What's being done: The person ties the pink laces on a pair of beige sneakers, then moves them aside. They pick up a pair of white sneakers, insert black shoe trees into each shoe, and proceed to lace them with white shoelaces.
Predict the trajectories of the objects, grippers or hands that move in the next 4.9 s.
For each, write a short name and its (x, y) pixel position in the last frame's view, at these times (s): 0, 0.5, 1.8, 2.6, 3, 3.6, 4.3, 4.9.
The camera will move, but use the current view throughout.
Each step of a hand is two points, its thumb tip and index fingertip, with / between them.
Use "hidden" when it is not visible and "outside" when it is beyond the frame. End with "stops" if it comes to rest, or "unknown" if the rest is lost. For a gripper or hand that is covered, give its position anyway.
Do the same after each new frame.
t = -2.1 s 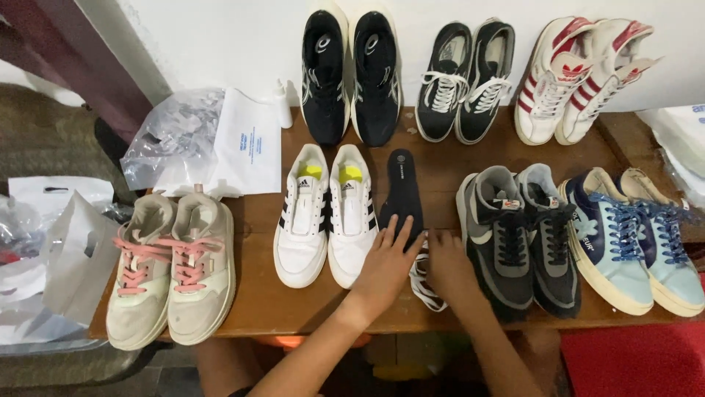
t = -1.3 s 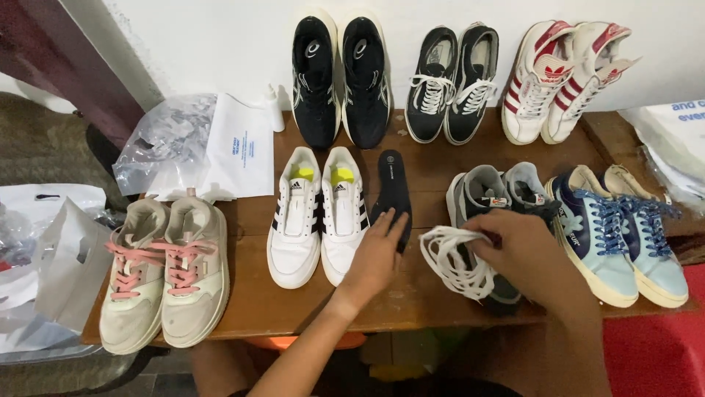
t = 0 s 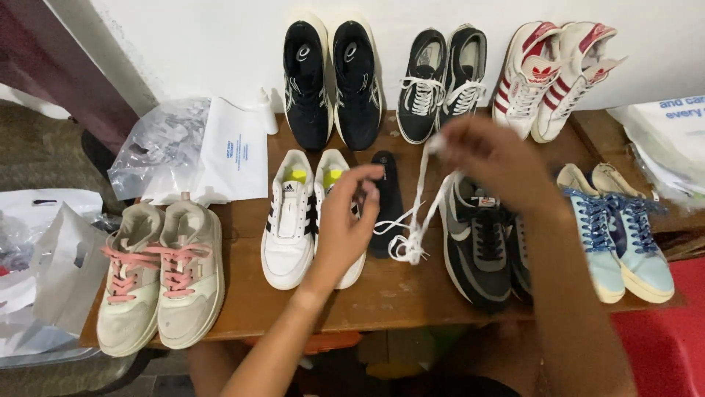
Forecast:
white shoelace: (419, 210) (376, 181) (373, 105) hidden hidden (259, 228) (251, 162) (304, 170)
white shoelace: (412, 237) (429, 220) (438, 121) (452, 210) (466, 199) (434, 208) (415, 213) (418, 200)
left hand: (372, 194)/(381, 171) (405, 58)/(414, 84) (286, 54)/(303, 58) unknown
right hand: (441, 149)/(437, 147) (452, 58)/(443, 53) (565, 33)/(563, 34) (564, 76)/(560, 72) (542, 91)/(533, 89) (377, 215)/(369, 205) (414, 191)/(419, 187) (324, 219)/(317, 158)

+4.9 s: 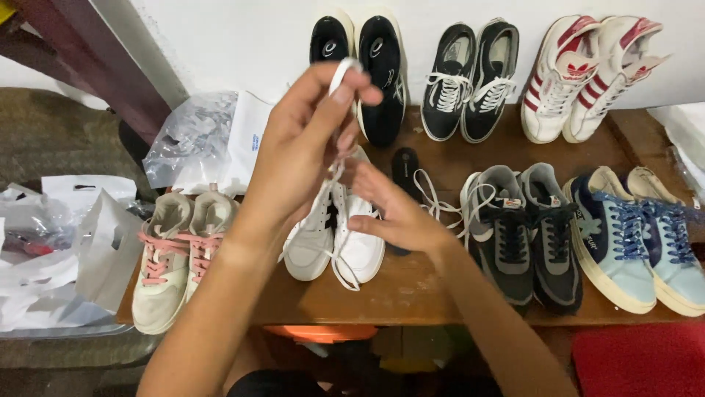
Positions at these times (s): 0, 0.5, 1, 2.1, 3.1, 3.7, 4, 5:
white shoelace: (331, 187) (289, 158) (362, 229) (376, 223) (354, 218) (361, 231) (364, 231) (368, 229)
left hand: (349, 91)/(367, 81) outside/(44, 0) (293, 182)/(283, 179) (324, 199)/(329, 196) (366, 217)/(370, 207) (382, 223)/(387, 212) (388, 225)/(393, 210) (385, 220)/(394, 208)
right hand: (345, 225)/(340, 163) (393, 239)/(393, 255) (423, 225)/(414, 241) (438, 254)/(431, 265) (402, 235)/(397, 214) (399, 213)/(389, 199) (400, 211)/(395, 206) (400, 214)/(394, 188)

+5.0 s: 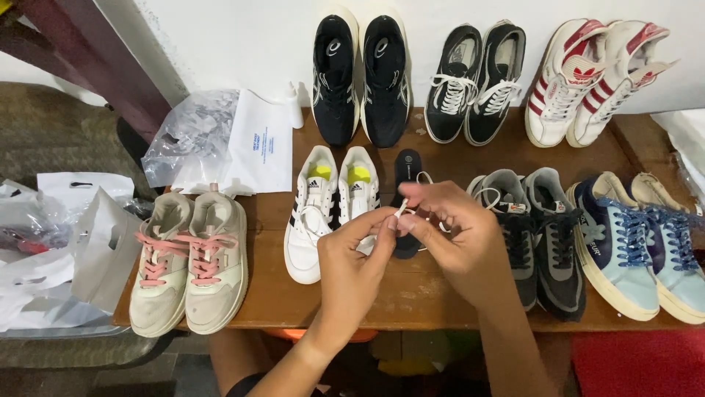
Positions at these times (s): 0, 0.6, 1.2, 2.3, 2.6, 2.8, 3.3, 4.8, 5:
white shoelace: (374, 232) (436, 180) (473, 182) (427, 213) (393, 245) (379, 227) (379, 210) (369, 236) (364, 242)
left hand: (393, 223)/(402, 210) (390, 229)/(401, 257) (322, 330)/(334, 349) (224, 284)/(223, 279) (317, 218)/(316, 196) (375, 190)/(379, 179) (383, 183)/(394, 176) (353, 227)/(374, 237) (349, 226)/(380, 225)
right hand: (408, 217)/(401, 190) (513, 92)/(517, 106) (635, 22)/(626, 28) (606, 117)/(600, 116) (467, 171)/(455, 162) (400, 188)/(395, 180) (394, 198)/(390, 183) (403, 258)/(393, 257) (399, 259)/(397, 240)

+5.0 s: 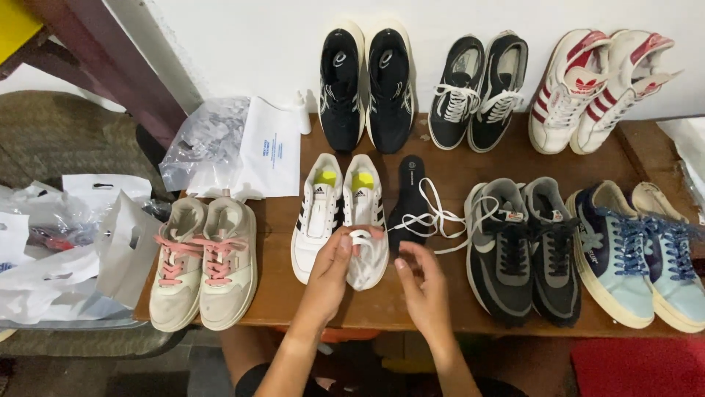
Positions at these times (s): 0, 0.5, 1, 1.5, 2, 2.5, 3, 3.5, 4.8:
white shoelace: (363, 251) (381, 247) (387, 268) (316, 267) (305, 267) (306, 266) (308, 269) (308, 267) (311, 276)
black insole: (410, 204) (410, 204) (410, 204) (410, 204) (410, 204) (395, 194) (394, 206) (414, 193) (381, 178)
black insole: hidden hidden hidden hidden hidden hidden (404, 229) (397, 215) (390, 230)
white sneaker with black stripes: (317, 215) (317, 215) (317, 215) (317, 215) (312, 220) (310, 218) (306, 218) (308, 218) (316, 229)
left hand: (349, 238)/(379, 236) (375, 237)/(377, 264) (400, 277)/(407, 284) (331, 272)/(334, 285) (332, 273)/(292, 256) (329, 272)/(292, 255) (329, 271)/(292, 256) (328, 273)/(292, 256) (337, 287)/(295, 258)
right hand: (398, 265)/(398, 247) (381, 262)/(364, 229) (389, 261)/(378, 242) (413, 234)/(410, 221) (426, 228)/(416, 226) (389, 205)/(421, 191) (420, 198)/(425, 190) (423, 209)/(427, 216) (426, 169)/(422, 177)

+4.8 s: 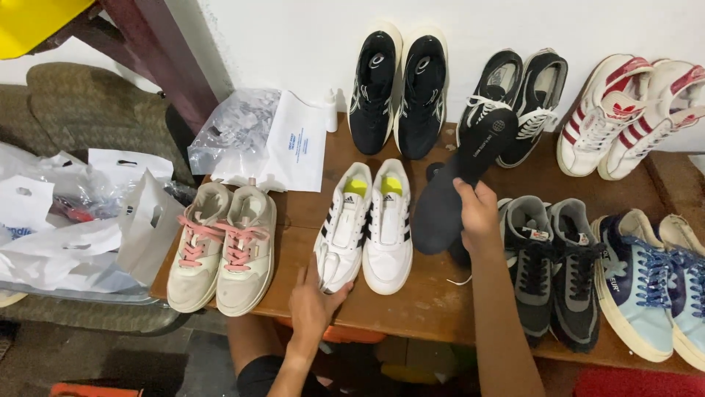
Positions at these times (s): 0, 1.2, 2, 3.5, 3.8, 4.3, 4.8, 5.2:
white shoelace: (327, 272) hidden hidden hidden hidden hidden (299, 263) (299, 263)
black insole: (463, 180) (456, 164) (395, 163) (403, 166) (421, 193) (408, 192) (391, 187) (384, 193)
white sneaker with black stripes: (344, 226) (360, 252) (362, 253) (342, 267) (344, 269) (343, 270) (352, 256) (351, 256)
left hand: (352, 285)/(313, 253) (378, 212)/(369, 216) (386, 216)/(386, 211) (367, 244)/(371, 231) (368, 242)/(371, 229) (358, 234)/(358, 217) (358, 279)/(327, 250) (361, 296)/(325, 252)
right hand: (458, 178)/(452, 185) (445, 179)/(454, 170) (399, 173)/(400, 165) (384, 212)/(366, 203) (375, 230)/(364, 222) (374, 228)/(345, 204) (395, 204)/(363, 202) (375, 225)/(355, 222)

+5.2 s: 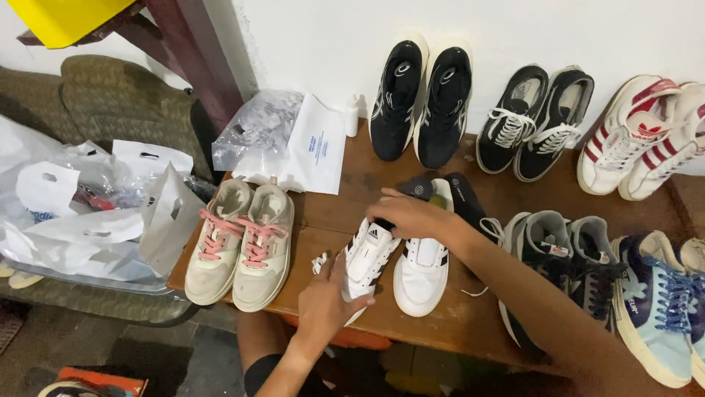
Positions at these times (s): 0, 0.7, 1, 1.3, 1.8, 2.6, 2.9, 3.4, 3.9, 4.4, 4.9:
white shoelace: (319, 262) (319, 262) (319, 262) (319, 262) (314, 294) (364, 216) (353, 227) (347, 215) (374, 213) (383, 206) (393, 175)
black insole: (405, 198) (386, 218) (387, 216) (387, 215) (397, 224) stops
left hand: (374, 300)/(341, 254) (373, 303)/(340, 258) (373, 303)/(340, 257) (373, 302)/(339, 258) (348, 244)/(365, 235) (387, 174)/(398, 161) (384, 182)/(396, 171) (370, 184)/(387, 169) (370, 195)/(370, 205) (380, 171)/(390, 185) (363, 142)/(367, 130)
right hand: (392, 230)/(373, 226) (394, 227)/(373, 229) (402, 231)/(369, 204) (397, 205)/(378, 205) (366, 212)/(357, 177) (398, 189)/(387, 192) (371, 218)/(364, 179) (365, 215)/(349, 197) (412, 194)/(416, 214) (423, 207)/(423, 217) (443, 174)/(444, 172)

